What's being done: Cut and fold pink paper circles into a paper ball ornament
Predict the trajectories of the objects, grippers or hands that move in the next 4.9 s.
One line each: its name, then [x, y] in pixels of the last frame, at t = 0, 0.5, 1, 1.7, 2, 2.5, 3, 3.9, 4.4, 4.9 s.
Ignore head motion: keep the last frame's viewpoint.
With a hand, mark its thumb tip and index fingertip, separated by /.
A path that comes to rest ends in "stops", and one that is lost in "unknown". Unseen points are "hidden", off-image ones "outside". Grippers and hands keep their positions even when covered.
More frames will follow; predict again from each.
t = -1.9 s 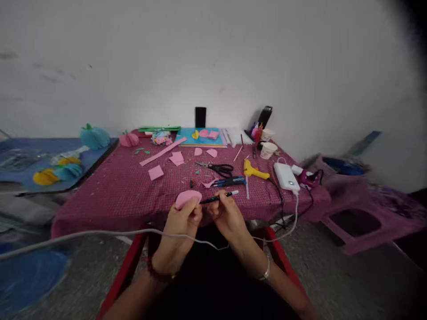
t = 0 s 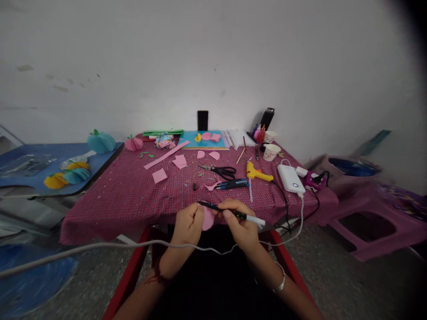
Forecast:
black marker with white end: [232, 213] [235, 212] [242, 210] [228, 220] [224, 225] [230, 209] [226, 218] [224, 218] [219, 220] [216, 223]
pink paper half-circle template: [207, 218] [206, 215] [198, 208] [192, 204] [189, 207] [190, 202] [192, 200] [193, 198] [194, 198] [197, 199]
left hand: [202, 207]/[200, 221] [202, 205]/[200, 220] [203, 207]/[203, 207] [197, 201]/[196, 203] [195, 202]/[196, 205] [193, 200]/[192, 203] [193, 198]/[192, 198] [191, 197]/[192, 198] [193, 197]/[193, 199] [195, 199]/[195, 200]
right hand: [223, 211]/[218, 208] [225, 209]/[221, 206] [225, 201]/[223, 197] [222, 216]/[216, 211] [218, 220]/[211, 217] [224, 208]/[220, 204] [219, 215]/[214, 215] [217, 215]/[212, 216] [212, 219]/[206, 220] [209, 222]/[203, 224]

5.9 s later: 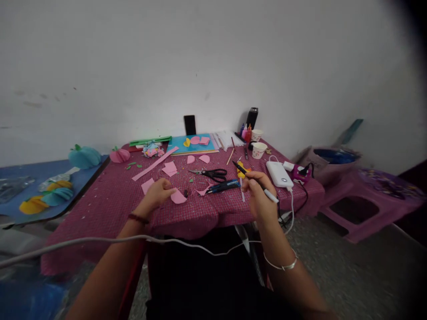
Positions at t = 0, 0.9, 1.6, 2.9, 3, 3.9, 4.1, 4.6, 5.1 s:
black marker with white end: [256, 182] [225, 198] [220, 203] [206, 219] [207, 220] [221, 141] stops
small black marker cap: [185, 193] [181, 178] [197, 194] [185, 234] [185, 235] [216, 133] stops
pink paper half-circle template: [178, 196] [177, 198] [177, 198] [177, 198] [177, 198] [177, 198] [177, 198] [178, 200] [189, 166]
left hand: [175, 187]/[170, 185] [182, 179]/[180, 184] [198, 193]/[195, 193] unknown
right hand: [250, 180]/[246, 176] [229, 195]/[224, 194] [224, 200]/[218, 200] [219, 213]/[219, 218] [216, 210]/[216, 216] [219, 142]/[215, 135] [218, 159]/[213, 156] [207, 179]/[201, 179] [189, 169]/[188, 167]

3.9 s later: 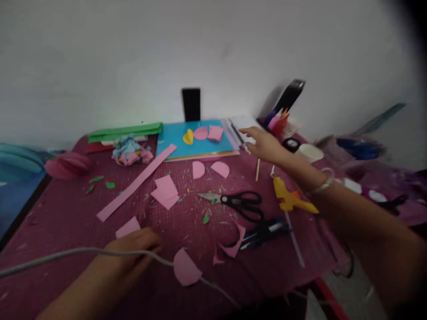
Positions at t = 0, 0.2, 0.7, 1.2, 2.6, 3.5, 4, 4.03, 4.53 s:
pink paper half-circle template: [186, 268] [186, 268] [189, 274] [208, 215] [247, 171] [270, 171] [269, 180] [267, 180] [263, 179]
folded pink paper circle: [198, 170] [198, 170] [198, 170] [198, 170] hidden [220, 175] [220, 175] [220, 175] [225, 173]
folded pink paper circle: [221, 169] [221, 169] [221, 169] [221, 169] [221, 169] [231, 177] [229, 174] [229, 175] [227, 183]
right hand: [248, 146]/[240, 133] [253, 184]/[241, 177] [241, 235]/[229, 231] [213, 235]/[205, 213] [242, 174]/[243, 172] [270, 175]/[262, 177] [270, 185]/[263, 184] [269, 185]/[263, 185] [263, 185]/[259, 183]

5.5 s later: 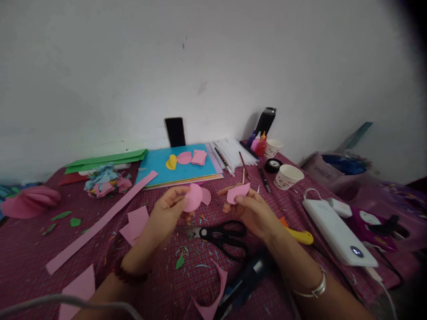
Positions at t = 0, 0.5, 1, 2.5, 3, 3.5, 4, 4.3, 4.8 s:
pink paper half-circle template: [238, 192] [235, 186] [234, 185] [221, 205] [213, 214] [214, 216] [214, 215] [216, 213] [224, 202]
folded pink paper circle: [192, 197] [178, 197] hidden hidden [176, 200] stops
folded pink paper circle: [206, 196] [206, 196] [211, 200] [205, 220] [208, 217] [209, 216] [209, 215] [205, 217] [173, 197]
left hand: [193, 200]/[191, 192] [183, 198]/[185, 188] [196, 196]/[199, 197] [200, 207]/[194, 199] [206, 211]/[203, 212] [212, 218]/[208, 220] [211, 215]/[208, 221] [208, 215]/[206, 220] [173, 193]/[173, 195]
right hand: [233, 197]/[231, 195] [231, 189]/[231, 188] [232, 189]/[232, 186] [219, 207]/[222, 208] [214, 214]/[220, 216] [215, 215]/[222, 218] [215, 216]/[222, 219] [217, 212]/[225, 215] [224, 203]/[231, 205]

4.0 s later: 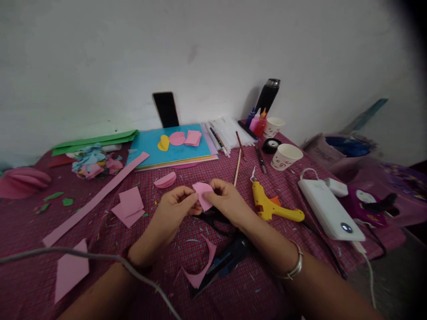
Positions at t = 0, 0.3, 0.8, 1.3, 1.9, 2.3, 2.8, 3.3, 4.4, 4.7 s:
pink paper half-circle template: [205, 195] [206, 192] [215, 181] [217, 179] [216, 180] [221, 175] [221, 175] [210, 186] stops
folded pink paper circle: [165, 180] [165, 180] [165, 180] [165, 180] [172, 178] [174, 165] [186, 174] stops
folded pink paper circle: [199, 194] [196, 196] [164, 178] [190, 187] stops
folded pink paper rectangle: [131, 202] [131, 202] [131, 202] [131, 202] [131, 202] [131, 202] [131, 202] [131, 202] [63, 276] [116, 283]
left hand: [201, 194]/[198, 200] [198, 194]/[196, 199] [163, 174]/[165, 175] [177, 168]/[175, 170] [173, 182]/[169, 186] [172, 168]/[169, 171] [183, 179]/[182, 166] [121, 219]/[135, 192] [58, 308]/[60, 273] [80, 287]/[83, 253]
right hand: [205, 195]/[213, 198] [207, 191]/[216, 194] [214, 182]/[222, 185] [216, 180]/[222, 183] [215, 181]/[223, 184] [219, 175]/[227, 179] [219, 176]/[227, 180] [208, 188]/[217, 190] [206, 191]/[214, 191] [206, 191]/[215, 192]

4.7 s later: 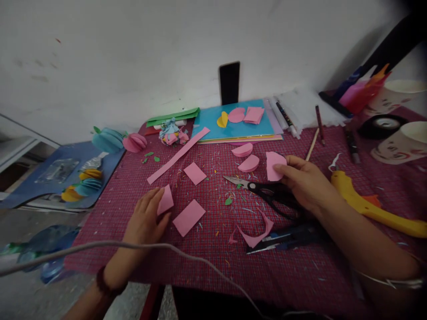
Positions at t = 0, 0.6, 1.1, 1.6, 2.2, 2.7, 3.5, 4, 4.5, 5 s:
pink paper half-circle template: [276, 166] [275, 168] [270, 171] [271, 170] [236, 214] hidden hidden [239, 213] stops
folded pink paper rectangle: [195, 173] [195, 173] [198, 173] [203, 172] [211, 193] [204, 192] [210, 199] [214, 189] [209, 212] [200, 189]
pink paper square: [165, 200] [168, 190] [170, 193] [172, 196] stops
left hand: [169, 211]/[170, 192] [168, 192]/[164, 195] [190, 185]/[196, 179] [202, 165]/[203, 174] [216, 190]/[222, 185] [217, 204]/[210, 177] [215, 205]/[217, 181] [202, 189]/[200, 192] [209, 206]/[197, 212] [200, 190]/[197, 189]
right hand: [272, 167]/[281, 170] [270, 168]/[279, 172] [268, 170]/[278, 174] [270, 168]/[279, 174] [230, 202]/[227, 204] [212, 206]/[216, 211] [214, 206]/[223, 208] [226, 190]/[235, 194] [226, 201]/[228, 204] [236, 182]/[242, 186]

